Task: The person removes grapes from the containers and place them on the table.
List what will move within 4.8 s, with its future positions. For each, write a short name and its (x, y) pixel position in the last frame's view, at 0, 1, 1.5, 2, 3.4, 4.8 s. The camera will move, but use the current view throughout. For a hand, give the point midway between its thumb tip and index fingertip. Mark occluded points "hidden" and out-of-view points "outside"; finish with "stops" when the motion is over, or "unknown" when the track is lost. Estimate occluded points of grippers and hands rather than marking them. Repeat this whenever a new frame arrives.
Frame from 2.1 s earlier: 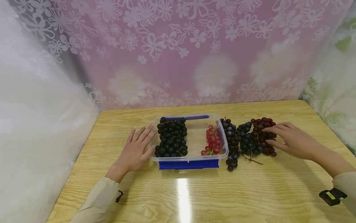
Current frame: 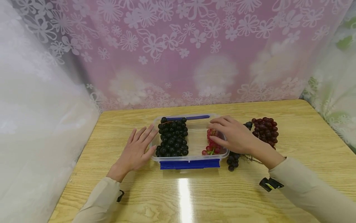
small bunch of bright red grapes: (213, 143) (213, 143) (213, 142) (213, 143) (209, 144) (228, 120)
right hand: (212, 132) (213, 140) (214, 143) (208, 141) (215, 138) (238, 117)

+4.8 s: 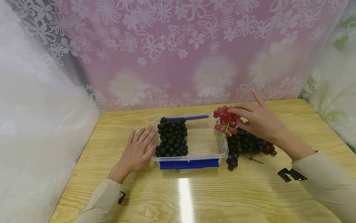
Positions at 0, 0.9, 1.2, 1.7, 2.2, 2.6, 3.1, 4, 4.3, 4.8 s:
small bunch of bright red grapes: (226, 120) (281, 120) (283, 128) (282, 132) (282, 132) (283, 133) stops
right hand: (237, 116) (289, 119) (293, 126) (293, 133) (290, 133) (291, 132) (293, 130) unknown

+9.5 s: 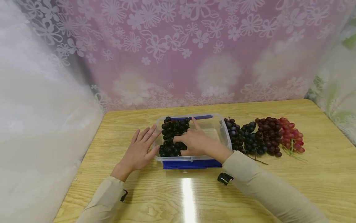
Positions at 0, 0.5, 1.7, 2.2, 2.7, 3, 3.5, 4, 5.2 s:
large bunch of black grapes: (175, 138) (176, 138) (189, 139) (196, 134) (208, 121) (225, 112) (255, 105) (279, 108) hidden
right hand: (181, 148) (182, 146) (187, 130) (195, 123) (210, 107) (226, 97) (257, 89) (278, 96) unknown

